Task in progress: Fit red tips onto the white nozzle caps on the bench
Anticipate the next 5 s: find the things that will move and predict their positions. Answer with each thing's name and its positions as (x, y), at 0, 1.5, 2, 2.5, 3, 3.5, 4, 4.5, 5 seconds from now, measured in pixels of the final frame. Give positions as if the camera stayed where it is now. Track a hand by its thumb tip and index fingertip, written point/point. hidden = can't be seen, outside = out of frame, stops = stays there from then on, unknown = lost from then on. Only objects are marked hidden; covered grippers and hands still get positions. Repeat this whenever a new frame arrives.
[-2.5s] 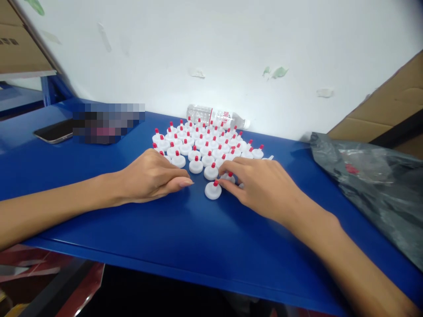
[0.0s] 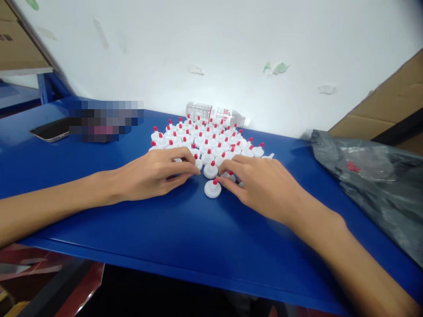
white nozzle cap: (229, 178) (229, 178) (229, 178) (229, 178) (230, 169) (225, 163) (223, 162) (222, 164) (222, 168)
left hand: (189, 173)/(199, 177) (188, 176)/(199, 179) (188, 177)/(202, 180) (189, 175)/(204, 169) (188, 176)/(203, 169) (187, 173)/(201, 170) (179, 162)/(189, 160) (177, 158)/(182, 165) (179, 161)/(194, 166)
right hand: (222, 179)/(223, 176) (223, 179)/(223, 177) (222, 179)/(223, 177) (224, 180)/(223, 176) (222, 171)/(221, 157) (224, 169)/(216, 156) (222, 167)/(213, 149) (219, 169)/(211, 155) (218, 172)/(211, 161)

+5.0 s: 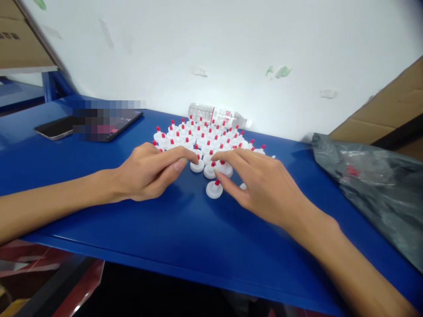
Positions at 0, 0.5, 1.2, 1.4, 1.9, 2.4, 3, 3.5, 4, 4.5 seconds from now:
white nozzle cap: (224, 169) (223, 170) (223, 179) (223, 184) (223, 184) (225, 181) stops
left hand: (182, 161)/(197, 166) (183, 159)/(183, 170) (185, 161)/(188, 165) (184, 159)/(188, 166) (185, 157)/(179, 168) (183, 157)/(166, 172) (140, 171)/(144, 162) (129, 179)/(142, 184) (171, 165)/(184, 167) (189, 171)/(199, 173)
right hand: (220, 173)/(213, 162) (219, 174)/(213, 163) (219, 178)/(213, 171) (222, 178)/(215, 176) (225, 177)/(217, 175) (224, 172)/(219, 171) (280, 127)/(272, 130) (287, 131)/(280, 134) (261, 147)/(255, 153) (246, 185)/(247, 188)

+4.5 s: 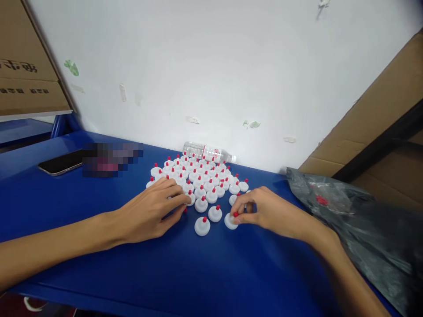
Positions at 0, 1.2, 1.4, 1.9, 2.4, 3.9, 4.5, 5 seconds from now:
small red tip: hidden (185, 222) hidden hidden hidden (185, 211) (189, 211) (185, 213)
left hand: (183, 206)/(191, 208) (191, 224)/(183, 227) (185, 222)/(182, 236) (185, 213)/(181, 227) (181, 211)/(169, 227) (184, 215)/(188, 216) (192, 225)/(190, 221) (188, 215)/(184, 222)
right hand: (233, 219)/(235, 221) (198, 222)/(190, 214) (194, 221)/(189, 215) (193, 220)/(193, 208) (195, 218)/(194, 211) (237, 185)/(238, 185) (202, 216)/(196, 213) (190, 223)/(191, 211)

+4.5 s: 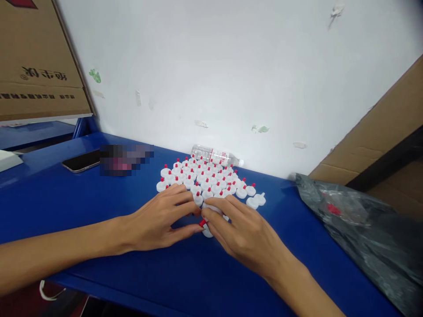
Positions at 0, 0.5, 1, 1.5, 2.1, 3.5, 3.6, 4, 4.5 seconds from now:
white nozzle cap: (211, 209) (212, 213) (209, 207) (249, 189) hidden hidden hidden hidden hidden
small red tip: (197, 211) (193, 213) (192, 210) (190, 208) (193, 212) (195, 218) (195, 220) (194, 211) hidden
left hand: (200, 224)/(198, 221) (197, 214)/(192, 221) (188, 200)/(175, 219) (191, 212)/(193, 217) (193, 215)/(196, 219) (193, 222)/(197, 224) (195, 224)/(197, 226) (193, 213)/(199, 215) (191, 221)/(197, 226)
right hand: (211, 217)/(204, 213) (199, 223)/(200, 211) (217, 208)/(212, 208) (239, 188)/(242, 186) (234, 195)/(237, 198) (238, 186)/(235, 189) (238, 186)/(236, 191) (236, 190)/(235, 196) (237, 187)/(238, 194)

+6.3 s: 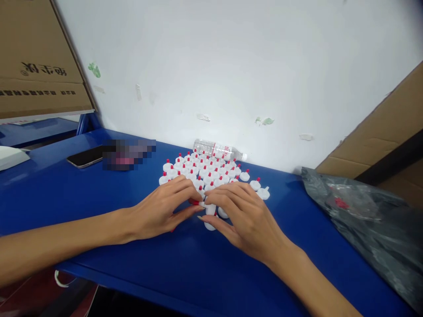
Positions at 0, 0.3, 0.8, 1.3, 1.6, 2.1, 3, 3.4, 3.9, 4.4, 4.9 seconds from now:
white nozzle cap: (210, 209) (208, 210) (254, 174) (259, 179) (256, 184) stops
white nozzle cap: hidden hidden (256, 198) (256, 198) (256, 198) (256, 198) (256, 200) (255, 205) (258, 216) stops
left hand: (201, 206)/(200, 207) (197, 204)/(190, 217) (195, 205)/(188, 219) (196, 214)/(200, 217) (196, 210)/(200, 214) (197, 209)/(202, 211) (196, 210)/(201, 212) (196, 209)/(201, 212) (195, 210)/(201, 213) stops
right hand: (205, 216)/(205, 204) (209, 210)/(202, 208) (255, 177)/(246, 167) (255, 176)/(255, 175) (260, 177)/(262, 178) (260, 185)/(262, 189) (260, 190)/(260, 195) (256, 193)/(259, 200) (255, 186)/(255, 192) (245, 184)/(244, 193) (252, 189)/(248, 191)

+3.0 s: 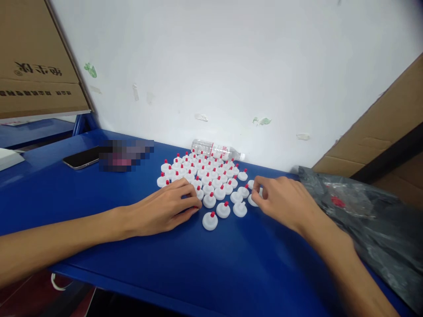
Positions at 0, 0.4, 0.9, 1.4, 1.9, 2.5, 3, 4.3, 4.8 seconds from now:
white nozzle cap: (254, 200) (253, 205) (256, 216) (256, 216) (256, 216) (256, 216) (256, 216) hidden hidden
white nozzle cap: (243, 191) (243, 191) (243, 191) (243, 191) (243, 191) (244, 193) (246, 175) (210, 217) (208, 217)
left hand: (194, 210)/(199, 212) (194, 209)/(199, 212) (194, 210)/(200, 213) (194, 211)/(201, 213) (195, 210)/(203, 211) (195, 209)/(207, 206) (194, 207)/(207, 200) (200, 218)/(197, 219) (196, 215)/(183, 227)
right hand: (258, 190)/(258, 194) (254, 192)/(257, 200) (253, 185)/(253, 191) (243, 184)/(243, 192) (250, 188)/(247, 191) (248, 189)/(250, 192) (245, 180)/(245, 176) (194, 231)/(207, 216) (193, 227)/(205, 215)

